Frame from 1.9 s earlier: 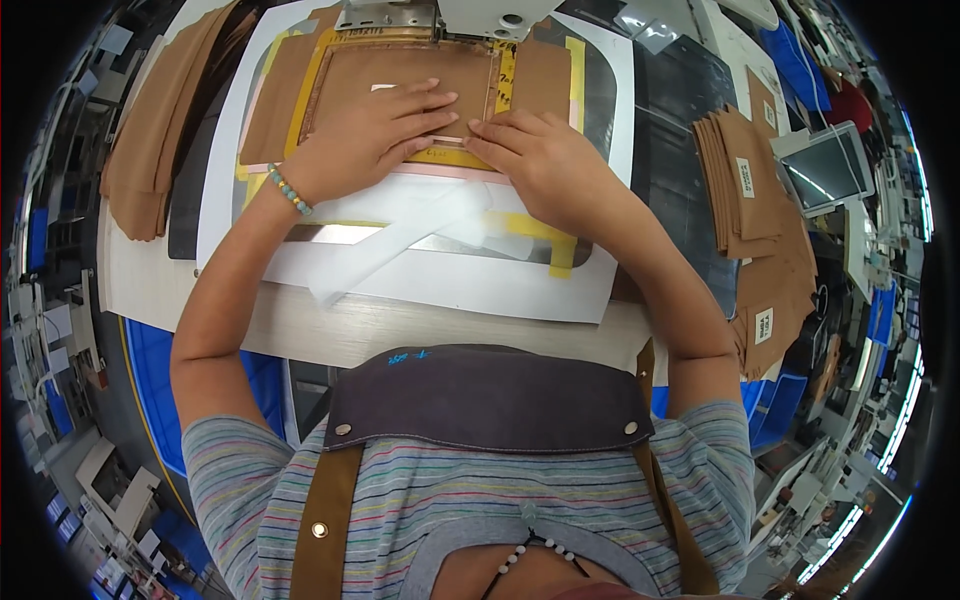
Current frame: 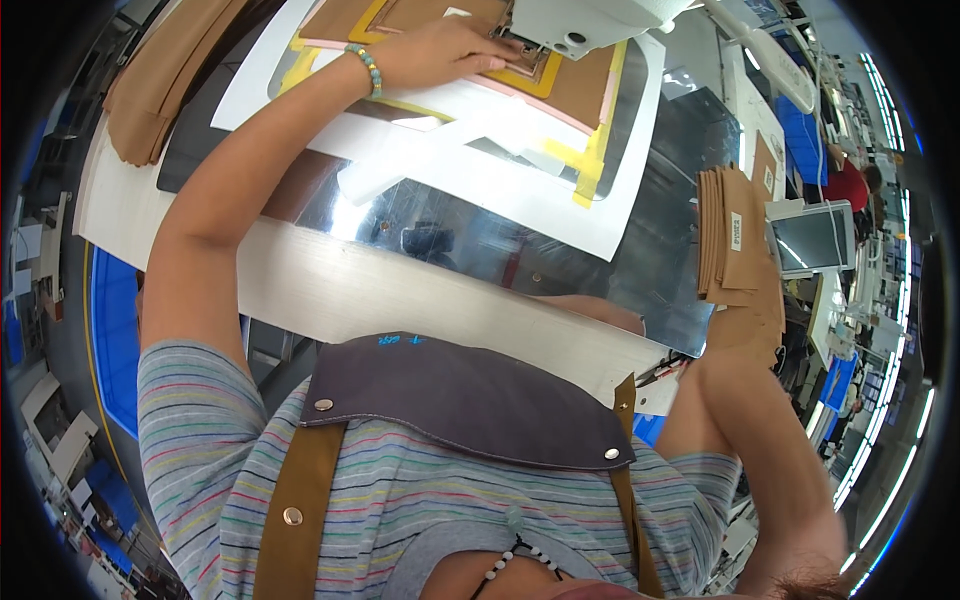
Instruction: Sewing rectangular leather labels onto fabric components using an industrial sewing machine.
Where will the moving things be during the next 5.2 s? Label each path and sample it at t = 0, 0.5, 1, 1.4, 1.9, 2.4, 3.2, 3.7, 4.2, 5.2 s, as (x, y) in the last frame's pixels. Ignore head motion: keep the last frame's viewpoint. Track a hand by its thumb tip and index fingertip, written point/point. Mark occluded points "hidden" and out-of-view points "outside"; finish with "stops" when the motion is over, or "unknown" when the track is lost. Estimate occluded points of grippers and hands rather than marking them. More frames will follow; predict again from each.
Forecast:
brown fabric panel with labelled pocket: (465, 42) (455, 38) (476, 43) (526, 65) (533, 73) (528, 70) (262, 82) (153, 268) (139, 309) (139, 309)
translucent white strip: (413, 154) (413, 154) (413, 154) (413, 154) (475, 199) (510, 139) (526, 132) (479, 185) (478, 160) (480, 118)
yellow-framed sewing template: (462, 33) (451, 34) (480, 39) (543, 71) stops
left hand: (499, 72)/(508, 57) (348, 3)/outside (366, 14)/outside (414, 28)/(415, 3) (436, 33)/(436, 19) (433, 32)/(435, 25) (158, 130)/(160, 109) (128, 327)/(119, 321) (125, 357)/(115, 363) (459, 140)/(482, 104)

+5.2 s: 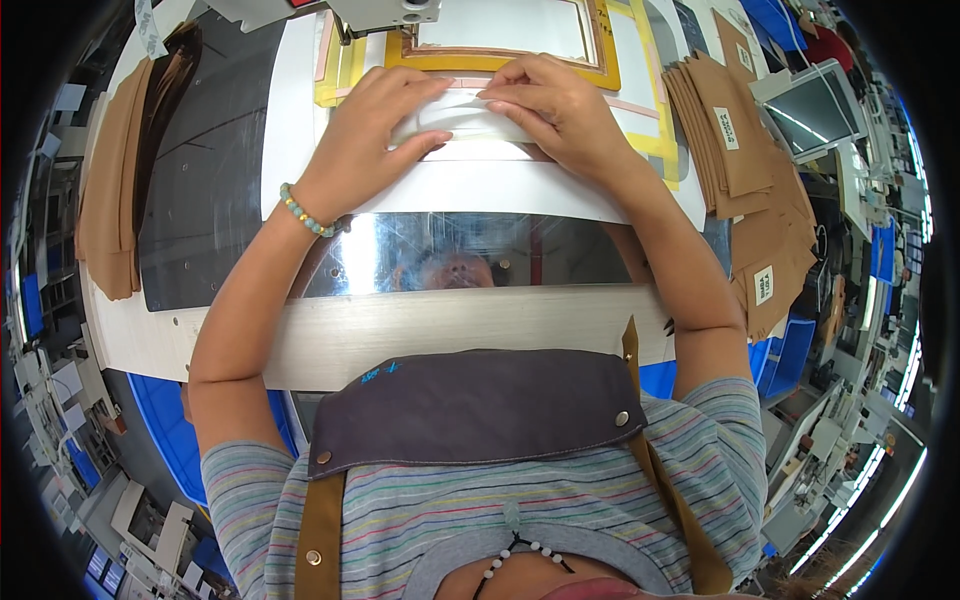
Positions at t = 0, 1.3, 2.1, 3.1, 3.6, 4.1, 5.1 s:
translucent white strip: (454, 108) (485, 28) (491, 38) hidden hidden hidden hidden
plain brown fabric panel: hidden hidden hidden hidden (111, 183) (94, 181) (144, 152)
left hand: (441, 139)/(450, 91) (401, 124)/(392, 66) (401, 119)/(389, 62) (413, 114)/(398, 65) (143, 111)/(144, 100) (114, 115)/(117, 118) (205, 129)/(200, 142)
right hand: (497, 108)/(489, 95) (536, 20)/(536, 17) (581, 59)/(581, 65) (484, 58)/(446, 50) (579, 35)/(529, 12) (570, 43)/(533, 35) (340, 129)/(305, 116)

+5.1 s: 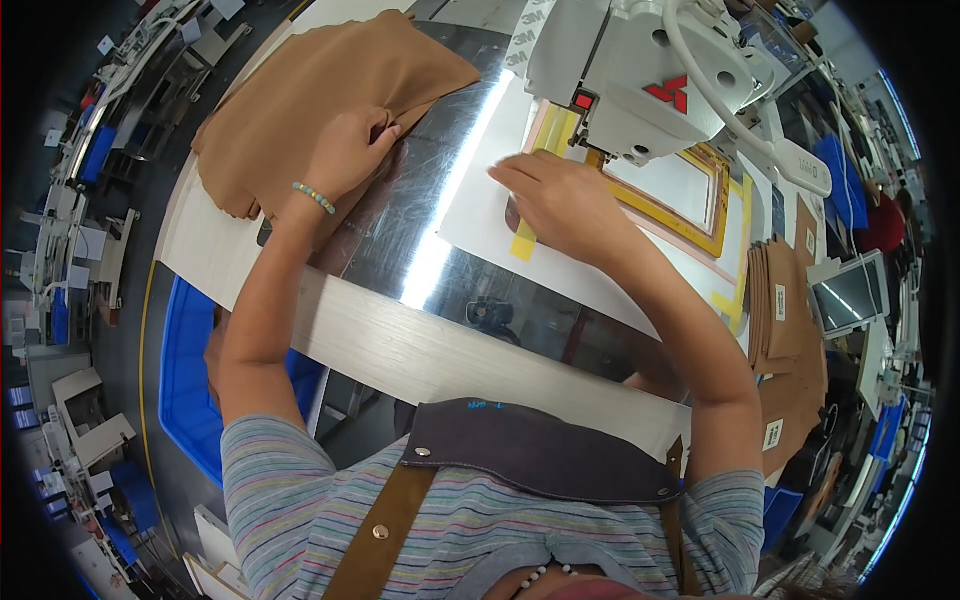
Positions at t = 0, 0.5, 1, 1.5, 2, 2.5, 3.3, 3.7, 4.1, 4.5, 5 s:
plain brown fabric panel: (330, 105) (344, 126) (374, 130) (379, 142) (314, 75) (401, 112) (501, 135) (631, 167) (644, 174) stops
left hand: (395, 126)/(380, 133) (296, 96)/(291, 88) (358, 113)/(339, 91) (343, 259)/(349, 244) (178, 59)/(196, 33) (296, 172)/(304, 156) (367, 158)/(380, 148) (490, 159)/(504, 152) (507, 171)/(532, 159) (517, 193)/(539, 159) (515, 193)/(529, 154)
right hand: (523, 200)/(502, 175) (405, 159)/(392, 148) (452, 173)/(452, 172) (501, 163)/(499, 166) (453, 109)/(447, 99) (499, 182)/(497, 176) (613, 225)/(614, 221) (705, 275)/(703, 272) (717, 278)/(723, 262) (702, 288)/(727, 263) (704, 291)/(723, 261)

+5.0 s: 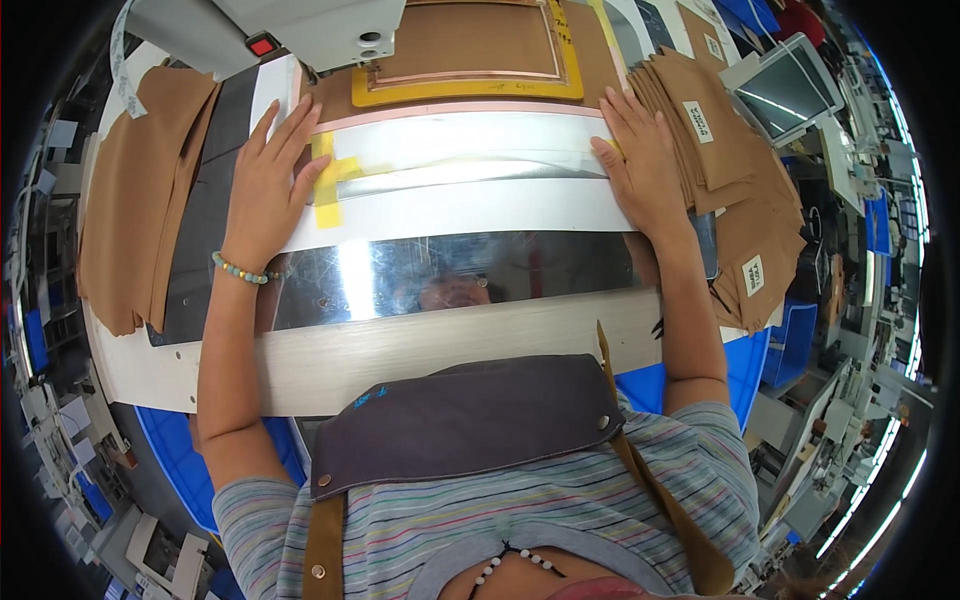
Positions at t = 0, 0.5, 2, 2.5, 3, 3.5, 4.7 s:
brown pocket piece with white label: (701, 123) (701, 123) (701, 123) (701, 123) (701, 123) (690, 118) (448, 52)
left hand: (319, 157)/(312, 111) (324, 156)/(311, 106) (318, 158)/(314, 109) (311, 162)/(309, 118) (308, 160)/(308, 115) (302, 159)/(296, 107) (333, 66)/(341, 43)
right hand: (590, 144)/(603, 101) (591, 145)/(607, 97) (607, 149)/(619, 103) (600, 151)/(615, 110) (617, 139)/(639, 105) (696, 105)/(699, 109) (443, 47)/(435, 42)

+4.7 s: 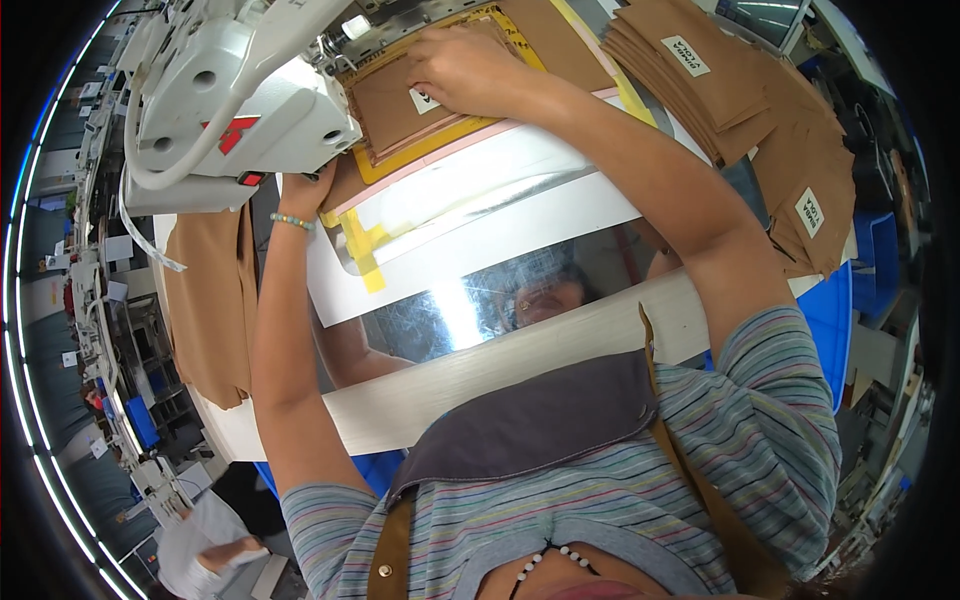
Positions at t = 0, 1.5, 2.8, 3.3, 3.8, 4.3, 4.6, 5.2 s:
plain brown fabric panel: (442, 97) (442, 97) (442, 97) (442, 97) (442, 97) (457, 122) (457, 147) (466, 167)
brown pocket piece with white label: (427, 93) (435, 95) (441, 86) (438, 77) (441, 78) (457, 117) (462, 140) (473, 155)
yellow-framed sewing template: (442, 90) (442, 90) (442, 90) (442, 90) (442, 90) (456, 118) (460, 143) (472, 162)
left hand: (339, 140)/(337, 117) (347, 132)/(362, 103) (344, 110)/(353, 88) (332, 100)/(346, 78) (344, 127)/(349, 96) (330, 149)/(327, 132) (314, 168)/(316, 162) (364, 203)/(375, 181)
right hand: (422, 90)/(414, 87) (422, 126)/(383, 142) (416, 130)/(383, 146) (416, 124)/(382, 139) (415, 129)/(383, 143) (406, 133)/(388, 128) (416, 151)/(393, 146) (535, 103)/(509, 84)

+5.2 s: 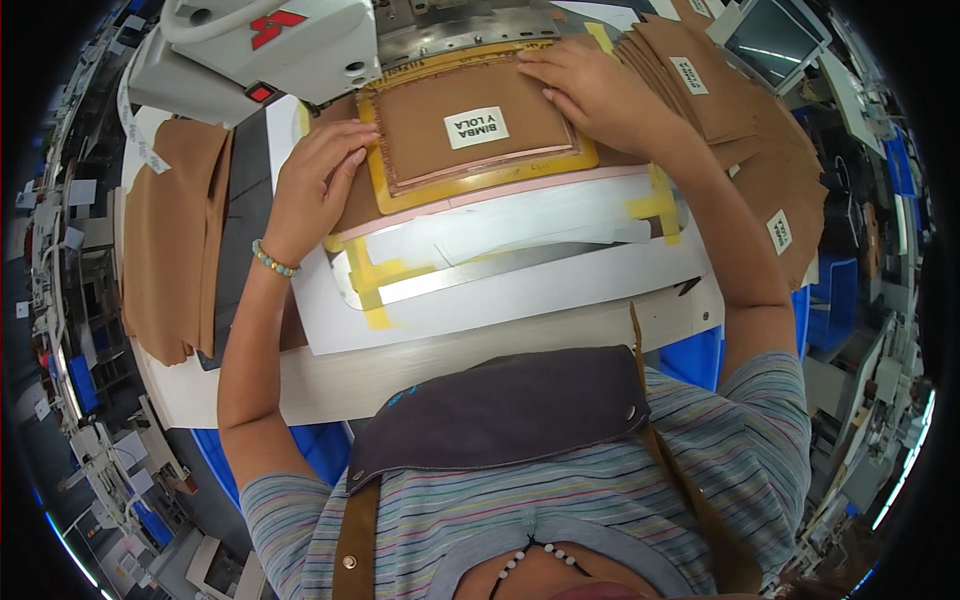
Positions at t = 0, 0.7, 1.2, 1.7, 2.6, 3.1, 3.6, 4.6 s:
plain brown fabric panel: (468, 132) (460, 134) (447, 136) (419, 142) (349, 168) (316, 184) (305, 192) (307, 170)
brown pocket piece with white label: (474, 124) (473, 126) (469, 127) (442, 132) (366, 151) (337, 164) (330, 166) (322, 149)
yellow-framed sewing template: (477, 127) (470, 127) (459, 130) (435, 136) (355, 160) (321, 176) (311, 183) (310, 163)
left hand: (355, 153)/(370, 134) (404, 164)/(415, 126) (406, 156)/(416, 121) (422, 153)/(429, 120) (409, 155)/(414, 122) (382, 154)/(391, 120) (355, 185)/(364, 153) (388, 201)/(395, 153)
right hand: (543, 89)/(521, 67) (557, 108)/(532, 79) (556, 102)/(530, 76) (541, 98)/(508, 79) (456, 113)/(430, 98) (454, 130)/(429, 113) (440, 177)/(403, 168) (437, 185)/(403, 182)

